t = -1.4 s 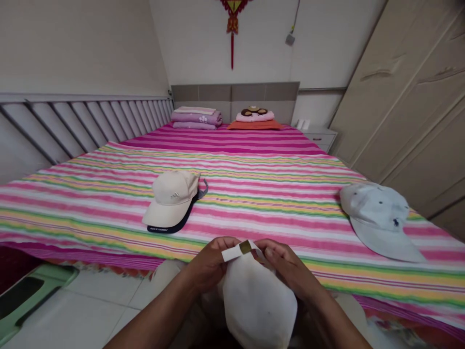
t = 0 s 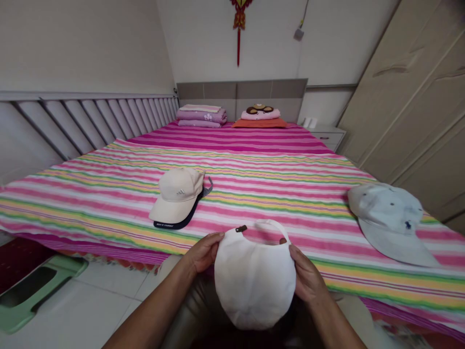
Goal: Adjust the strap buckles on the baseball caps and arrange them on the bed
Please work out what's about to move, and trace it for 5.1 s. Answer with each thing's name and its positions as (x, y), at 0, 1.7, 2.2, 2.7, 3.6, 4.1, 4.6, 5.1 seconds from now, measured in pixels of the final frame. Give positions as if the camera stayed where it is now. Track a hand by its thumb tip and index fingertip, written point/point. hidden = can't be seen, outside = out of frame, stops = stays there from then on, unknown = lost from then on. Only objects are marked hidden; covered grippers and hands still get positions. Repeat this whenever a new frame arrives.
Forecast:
white CK baseball cap: (255, 276) (176, 195) stops
pale blue polo baseball cap: (390, 221) (390, 221) (390, 221) (359, 238) (270, 286) (259, 306) (257, 306) (259, 299)
left hand: (227, 235)/(230, 237) (154, 210)/(155, 205) (153, 212)/(153, 209) (195, 250)/(196, 244) (247, 237)/(247, 229) (253, 257)/(256, 247) (255, 257)/(251, 253) (249, 244)/(245, 249)
right hand: (288, 247)/(283, 242) (316, 253)/(310, 248) (391, 263)/(399, 264) unknown

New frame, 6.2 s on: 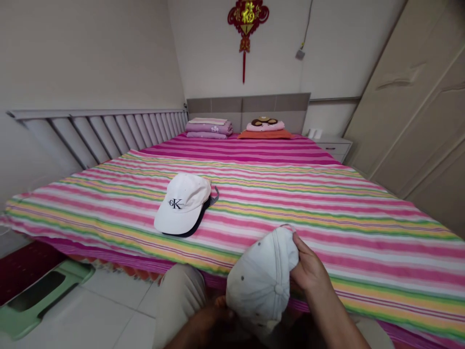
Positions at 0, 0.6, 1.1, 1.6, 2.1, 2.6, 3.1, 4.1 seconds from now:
pale blue polo baseball cap: (262, 278) (199, 189) (182, 194) (180, 198) (181, 197) stops
left hand: (235, 316)/(243, 301) (171, 193)/(179, 189) (160, 202)/(165, 198) (161, 209)/(155, 209) (186, 233)/(176, 211) (188, 230)/(178, 210) stops
right hand: (289, 232)/(286, 228) (304, 249)/(301, 246) (304, 250)/(301, 247) stops

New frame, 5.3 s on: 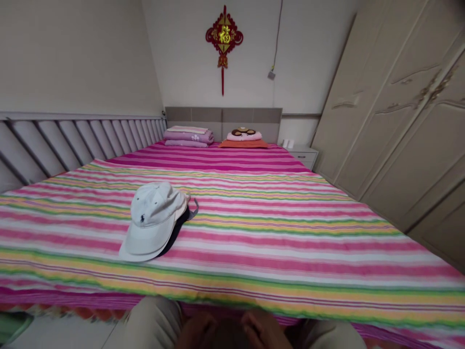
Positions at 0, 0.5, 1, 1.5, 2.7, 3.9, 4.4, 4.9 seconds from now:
pale blue polo baseball cap: (153, 217) (153, 217) (153, 217) (153, 217) (153, 217) (232, 259) (252, 262) (267, 299)
left hand: (215, 321)/(213, 334) (197, 256)/(192, 275) (188, 230)/(193, 258) (183, 230)/(193, 260) (155, 254)/(157, 259) (211, 313)/(217, 293) (212, 277)/(231, 278) (222, 250)/(247, 258)
right hand: (246, 326)/(243, 334) (288, 250)/(287, 274) (298, 233)/(287, 254) (300, 237)/(288, 254) (238, 287)/(238, 281) (270, 255)/(252, 242) (272, 274)/(263, 242) (301, 298)/(286, 257)

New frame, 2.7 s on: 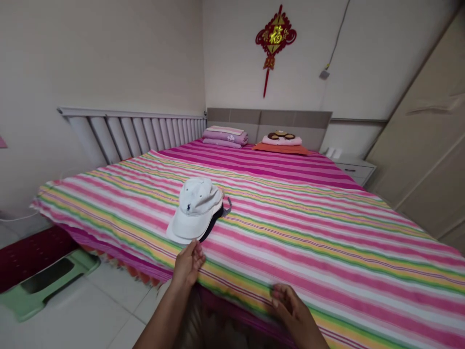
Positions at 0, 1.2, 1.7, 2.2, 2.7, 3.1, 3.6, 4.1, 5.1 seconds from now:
pale blue polo baseball cap: (195, 207) (269, 266) (291, 275) (308, 320) (310, 332) (308, 334) (303, 343) (297, 338) outside
left hand: (196, 239)/(198, 244) (245, 311)/(251, 293) (247, 276)/(266, 284) (261, 254)/(286, 269) (274, 266)/(276, 264) (276, 266)/(279, 264) (300, 281)/(296, 277) (310, 269)/(295, 267) (331, 298)/(328, 295)
right hand: (273, 295)/(271, 289) (320, 275)/(296, 255) (328, 298)/(312, 259) (363, 337)/(339, 283) (374, 348)/(349, 315) outside/(345, 320) outside/(366, 342) (398, 348)/(366, 321) outside/(386, 348)

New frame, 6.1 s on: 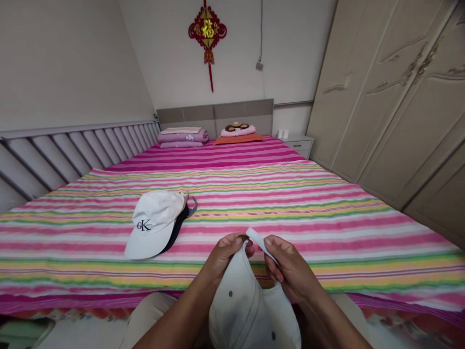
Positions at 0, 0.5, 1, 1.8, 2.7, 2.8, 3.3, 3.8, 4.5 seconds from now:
pale blue polo baseball cap: (251, 305) (250, 306) (250, 309) (252, 316) (251, 319) (251, 319) (251, 319) (249, 320) (251, 316)
left hand: (244, 239)/(249, 237) (242, 240)/(246, 235) (242, 243)/(244, 235) (249, 255)/(250, 242) (248, 260)/(247, 248) (247, 259)/(247, 248) (247, 258)/(247, 248) (247, 261)/(248, 250) (238, 244)/(248, 247)
right hand: (264, 237)/(263, 254) (262, 245)/(268, 260) (258, 244)/(263, 261) (253, 250)/(257, 261) (252, 251)/(255, 264) (251, 252)/(255, 265) (254, 252)/(256, 266) (252, 254)/(256, 268) (251, 249)/(257, 260)

